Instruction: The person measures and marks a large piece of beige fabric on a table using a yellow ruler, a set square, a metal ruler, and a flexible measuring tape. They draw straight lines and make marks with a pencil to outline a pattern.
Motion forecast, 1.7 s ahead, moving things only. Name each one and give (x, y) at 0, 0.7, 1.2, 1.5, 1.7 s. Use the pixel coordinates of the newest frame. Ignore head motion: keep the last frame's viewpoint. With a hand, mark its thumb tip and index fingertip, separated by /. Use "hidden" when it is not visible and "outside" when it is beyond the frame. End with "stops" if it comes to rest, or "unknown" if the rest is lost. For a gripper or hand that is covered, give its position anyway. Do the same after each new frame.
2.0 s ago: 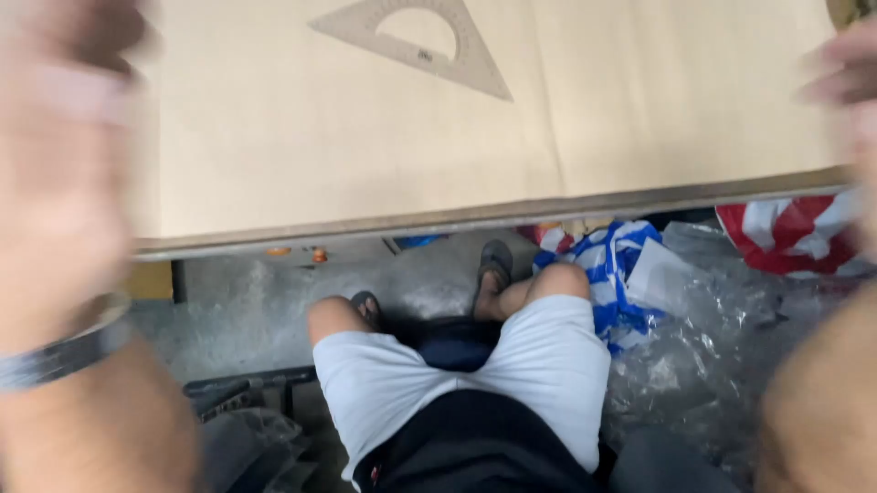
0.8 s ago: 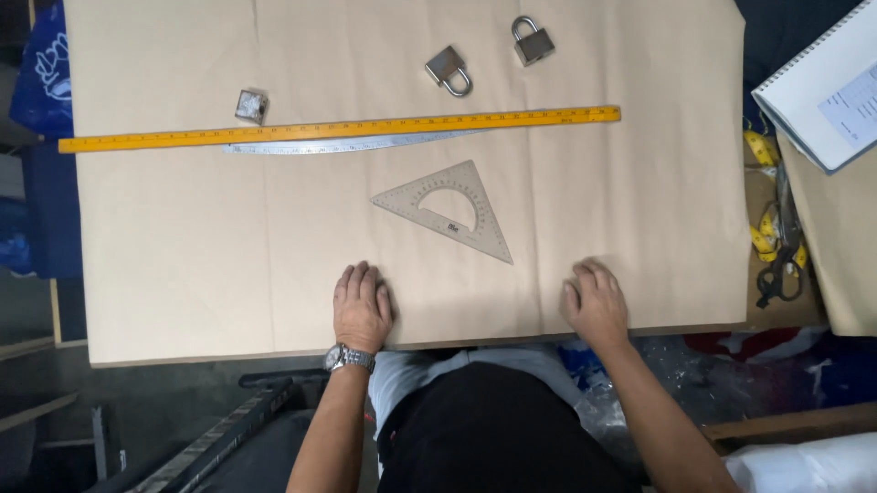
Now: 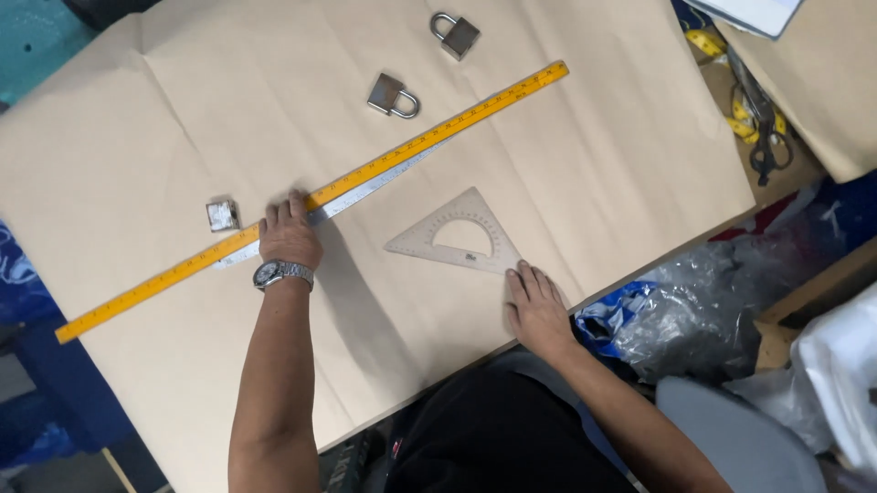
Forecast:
long yellow ruler: (318, 199) (323, 213) (347, 212) (343, 184) (357, 171)
clear triangular set square: (460, 236) (453, 226) (414, 238) (392, 204) (386, 180)
curved metal ruler: (349, 199) (349, 199) (349, 199) (349, 199) (362, 160)
left hand: (303, 234)/(293, 193) (317, 237)/(308, 227) (325, 250)/(319, 230) (308, 226)/(304, 210) (304, 219)/(309, 200)
right hand: (512, 307)/(510, 271) (481, 260)/(511, 227) (451, 281)/(455, 250) (438, 234)/(438, 212) (435, 201)/(432, 184)

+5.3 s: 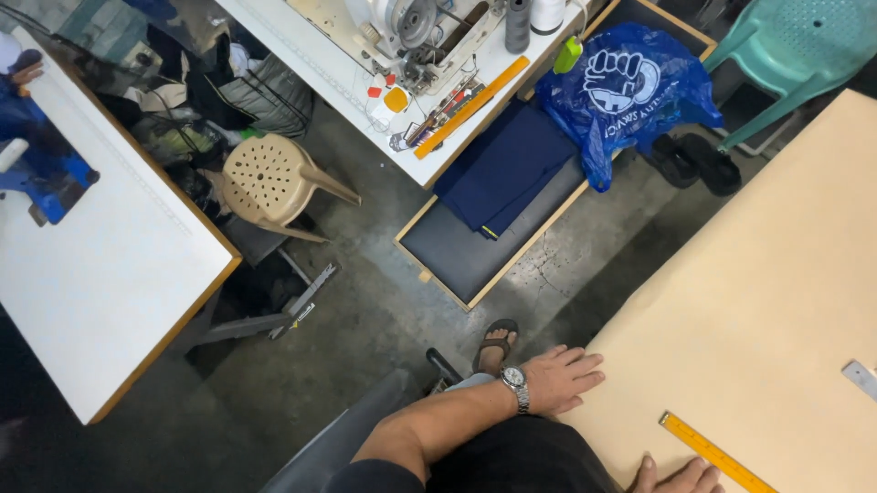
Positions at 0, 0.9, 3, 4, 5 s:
long yellow ruler: (719, 457) (719, 457) outside outside outside
left hand: (579, 403)/(601, 374) (660, 460)/(676, 454) outside outside outside
right hand: (648, 456)/(702, 459) outside outside outside outside

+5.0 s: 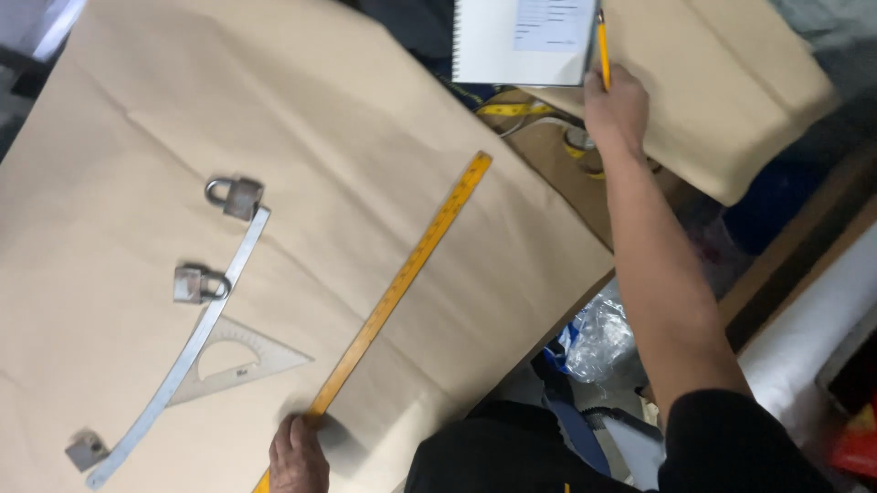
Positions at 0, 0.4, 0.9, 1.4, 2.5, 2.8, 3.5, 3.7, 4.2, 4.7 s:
long yellow ruler: (359, 348) (353, 364) (354, 370) (349, 358) (345, 396) (357, 383) (352, 376) (353, 374) (349, 384) (354, 373)
clear triangular set square: (233, 359) (233, 359) (233, 359) (233, 359) (233, 359) (233, 359) (210, 373) (202, 379) (212, 374) (209, 359)
yellow pencil: (604, 58) (502, 133) (554, 52) (576, 224) (448, 288) (444, 295) (434, 307) stops
yellow and white measuring tape: (513, 110) (504, 105) (518, 82) (494, 123) hidden hidden hidden hidden hidden hidden
large beige sheet: (240, 288) (240, 288) (240, 288) (240, 288) (240, 288) (240, 288) (240, 288) (240, 288) (279, 328) (265, 342)
left hand: (306, 425)/(299, 416) (286, 449)/(282, 439) (298, 448)/(286, 432) (307, 438)/(292, 416) (285, 492)/(283, 466) outside/(254, 480) (241, 414)/(216, 390) (273, 480)/(258, 458) (267, 391)/(237, 365) (257, 382)/(230, 357)
right hand: (592, 71)/(591, 88) (513, 144)/(517, 111) (546, 68)/(540, 78) (552, 214)/(529, 210) (422, 292)/(443, 260) (425, 291)/(439, 266) (402, 312)/(433, 279) stops

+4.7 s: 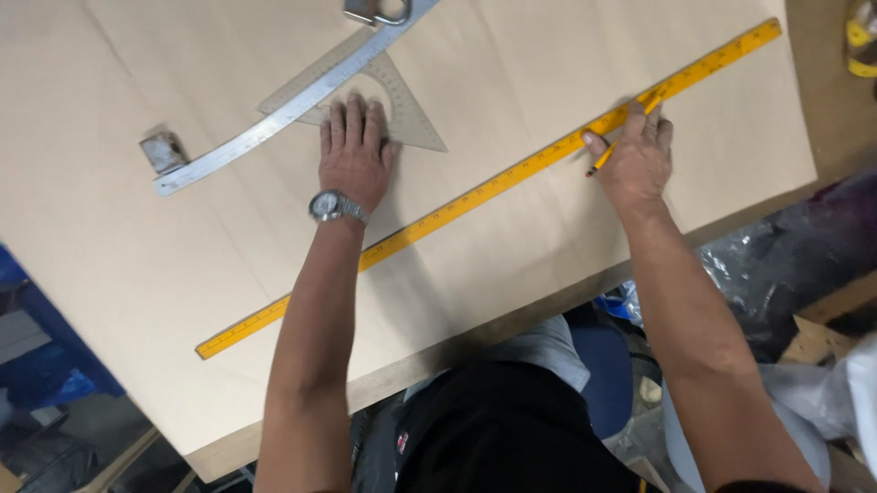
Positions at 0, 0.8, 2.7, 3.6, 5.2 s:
long yellow ruler: (493, 186) (446, 213) (499, 187) (472, 208) (486, 184)
yellow pencil: (622, 137) (647, 198) (404, 212) (397, 224) (350, 233)
large beige sheet: (370, 144) (366, 134) (353, 102) stops
left hand: (397, 147)/(377, 107) (389, 341)/(348, 311) (423, 232)/(425, 223) (411, 256)/(417, 233) (361, 271)/(365, 255)
right hand: (587, 133)/(637, 104) (629, 182)/(673, 162) outside outside (580, 127)/(647, 81)

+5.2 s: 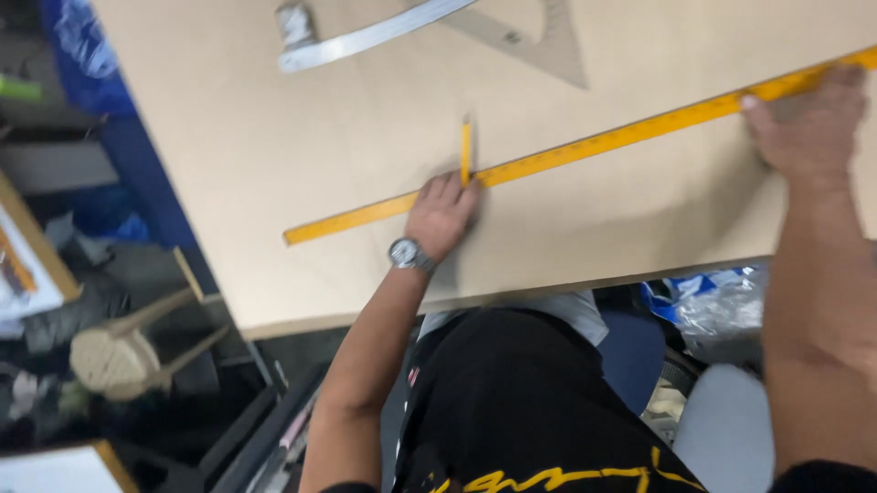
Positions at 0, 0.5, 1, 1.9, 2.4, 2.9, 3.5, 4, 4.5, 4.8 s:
long yellow ruler: (610, 140) (581, 140) (545, 162) (575, 149) (582, 149) (587, 146) (719, 118) (819, 75) (820, 70) (716, 115)
yellow pencil: (466, 153) (472, 144) (464, 172) (460, 174) (461, 175) (466, 172) outside outside outside outside
left hand: (465, 195)/(475, 180) (468, 193)/(478, 171) (462, 202)/(479, 180) (449, 207)/(477, 181) (453, 207)/(480, 181) (460, 203)/(485, 180) outside outside outside outside
right hand: (743, 100)/(847, 64) (758, 88)/(766, 103) (739, 101)/(854, 62) (766, 89)/(851, 51) (768, 92)/(853, 49) (774, 79)/(844, 46) (770, 95)/(876, 55) (768, 102)/(866, 56) (769, 101)/(868, 53) (760, 95)/(868, 53)

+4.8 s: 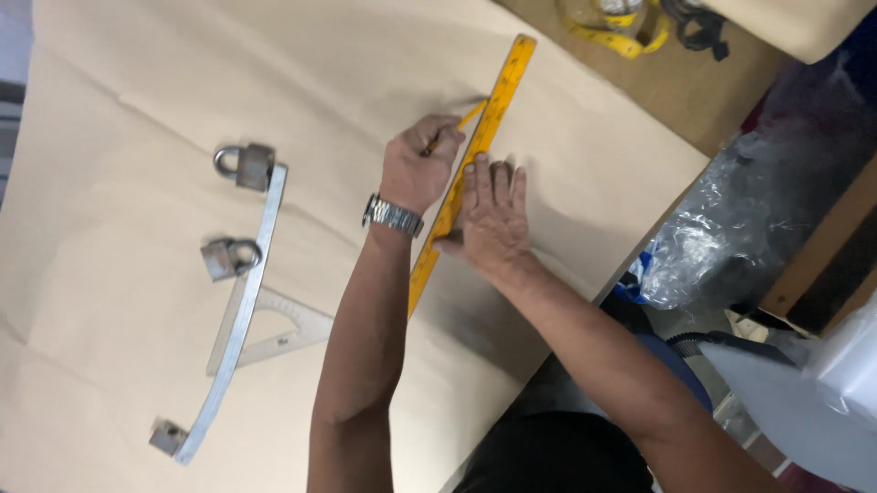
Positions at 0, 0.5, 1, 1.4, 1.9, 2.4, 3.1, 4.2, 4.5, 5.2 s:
long yellow ruler: (417, 290) (390, 334) (383, 344) (370, 369) (358, 391) (372, 369) (364, 388) (332, 428) (336, 422) (339, 419)
yellow pencil: (456, 126) (398, 282) (353, 403) (324, 482) (321, 487) (322, 377) (347, 368) outside outside outside
left hand: (454, 129)/(461, 122) (312, 443)/(292, 483) (354, 455)/(343, 417) (358, 452)/(342, 416) (347, 461)/(332, 423) (301, 384)/(323, 362) (343, 374)/(354, 360) outside outside outside
right hand: (433, 249)/(470, 167) (429, 253)/(466, 167) (429, 258)/(460, 171) (407, 291)/(429, 244) (351, 399)/(375, 345) (349, 412)/(383, 344) (354, 409)/(383, 345) (344, 410)/(383, 342) (340, 414)/(377, 348) outside/(312, 467)

